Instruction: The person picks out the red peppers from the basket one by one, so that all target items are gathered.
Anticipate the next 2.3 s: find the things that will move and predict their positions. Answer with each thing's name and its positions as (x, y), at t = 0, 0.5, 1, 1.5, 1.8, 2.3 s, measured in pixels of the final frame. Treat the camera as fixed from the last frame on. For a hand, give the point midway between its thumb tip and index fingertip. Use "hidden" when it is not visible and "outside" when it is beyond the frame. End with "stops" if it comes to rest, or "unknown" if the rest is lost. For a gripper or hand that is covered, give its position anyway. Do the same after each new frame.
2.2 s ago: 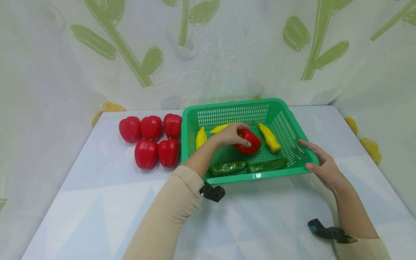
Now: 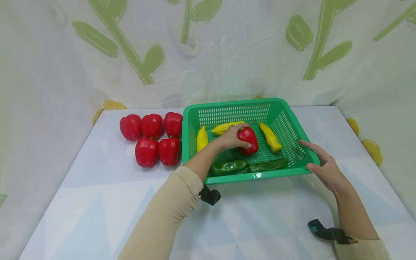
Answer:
red bell pepper: (248, 141) (249, 143) (245, 140) (241, 141) (237, 138) (228, 139)
left hand: (249, 136) (250, 139) (249, 135) (246, 137) (240, 133) (228, 133)

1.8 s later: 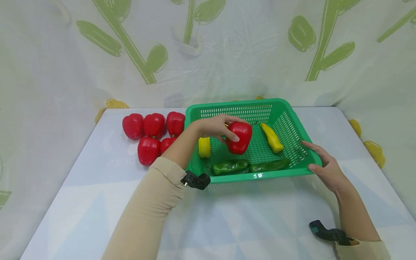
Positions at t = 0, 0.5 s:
red bell pepper: (239, 138) (230, 138)
left hand: (242, 133) (230, 133)

